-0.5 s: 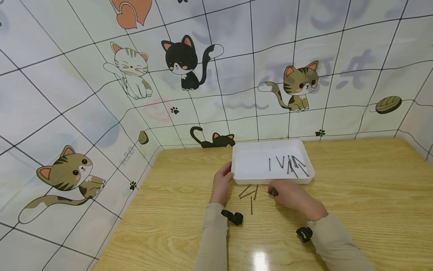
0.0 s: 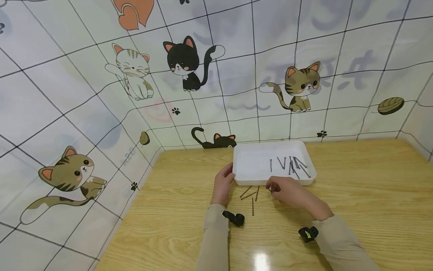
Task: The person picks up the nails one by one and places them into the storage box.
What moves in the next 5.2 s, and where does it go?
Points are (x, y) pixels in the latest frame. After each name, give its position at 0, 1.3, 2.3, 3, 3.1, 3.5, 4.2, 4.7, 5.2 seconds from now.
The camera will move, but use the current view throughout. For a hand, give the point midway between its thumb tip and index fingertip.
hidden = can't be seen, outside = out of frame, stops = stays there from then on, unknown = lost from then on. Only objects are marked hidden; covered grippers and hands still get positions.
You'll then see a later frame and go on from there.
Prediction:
dark metal nail: (271, 190) (270, 159) hidden hidden hidden hidden hidden hidden hidden
right hand: (272, 191) (271, 159) (279, 161) (279, 163) (279, 163) (280, 159) (273, 160) (274, 165) (267, 173)

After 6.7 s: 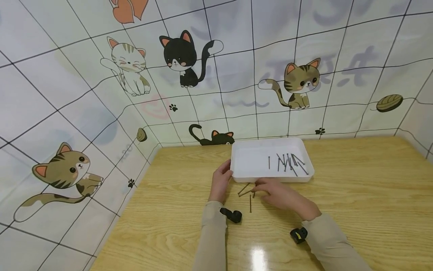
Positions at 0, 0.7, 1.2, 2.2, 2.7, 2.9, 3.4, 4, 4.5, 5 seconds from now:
dark metal nail: (254, 191) (253, 190) (255, 188) (268, 190) (270, 192) (270, 191) (269, 195) (271, 192) (266, 187) (264, 172)
right hand: (260, 194) (258, 201) (261, 198) (270, 191) (274, 194) (274, 191) (277, 194) (276, 193) (269, 187) (265, 173)

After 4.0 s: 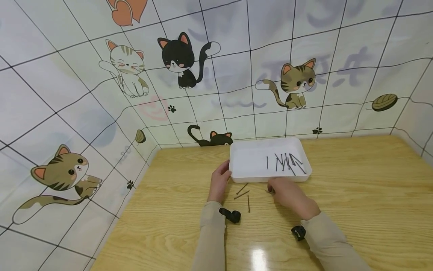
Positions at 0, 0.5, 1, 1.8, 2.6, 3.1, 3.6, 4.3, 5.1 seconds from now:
dark metal nail: (269, 191) (264, 186) (261, 172) (262, 157) (261, 165) stops
right hand: (274, 192) (267, 186) (263, 172) (264, 155) (264, 159) (264, 163) (265, 159) (267, 160) (264, 169)

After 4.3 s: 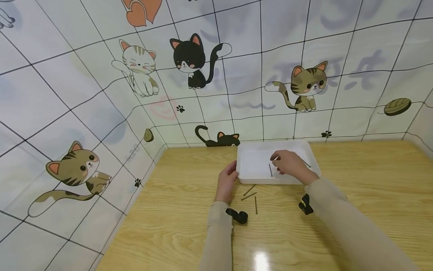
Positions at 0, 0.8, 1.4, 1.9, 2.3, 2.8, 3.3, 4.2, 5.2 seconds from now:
dark metal nail: (256, 205) (256, 205) (256, 205) (256, 205) (256, 205) (256, 205) (256, 205) (259, 208) (264, 198)
right hand: (275, 162) (272, 171) (268, 175) (266, 181) (264, 185) (260, 197) (263, 205) (259, 208) (271, 201)

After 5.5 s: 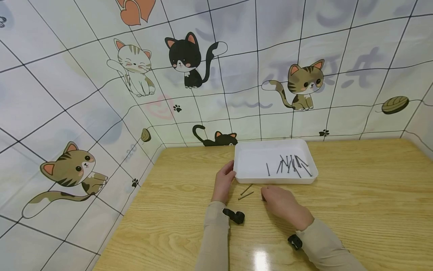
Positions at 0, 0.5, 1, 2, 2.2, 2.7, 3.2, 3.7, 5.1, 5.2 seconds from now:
dark metal nail: (262, 198) (265, 196) (265, 189) (260, 172) (260, 169) (261, 159) (264, 157) (267, 168) stops
right hand: (269, 202) (271, 199) (268, 190) (261, 172) (261, 169) (262, 157) (266, 154) (271, 163) (261, 160) (261, 160)

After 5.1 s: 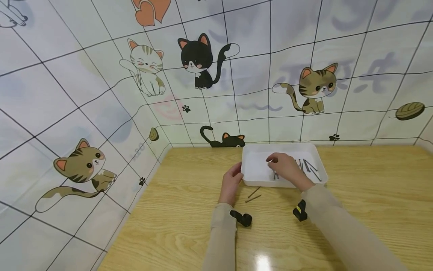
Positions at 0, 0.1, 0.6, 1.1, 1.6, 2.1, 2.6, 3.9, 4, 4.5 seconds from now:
pair of dark metal nails: (254, 196) (254, 196) (254, 196) (254, 196) (254, 196) (254, 196) (254, 196) (258, 205) (258, 202) (260, 199)
right hand: (270, 163) (270, 163) (268, 170) (265, 175) (264, 177) (258, 186) (257, 196) (268, 203) stops

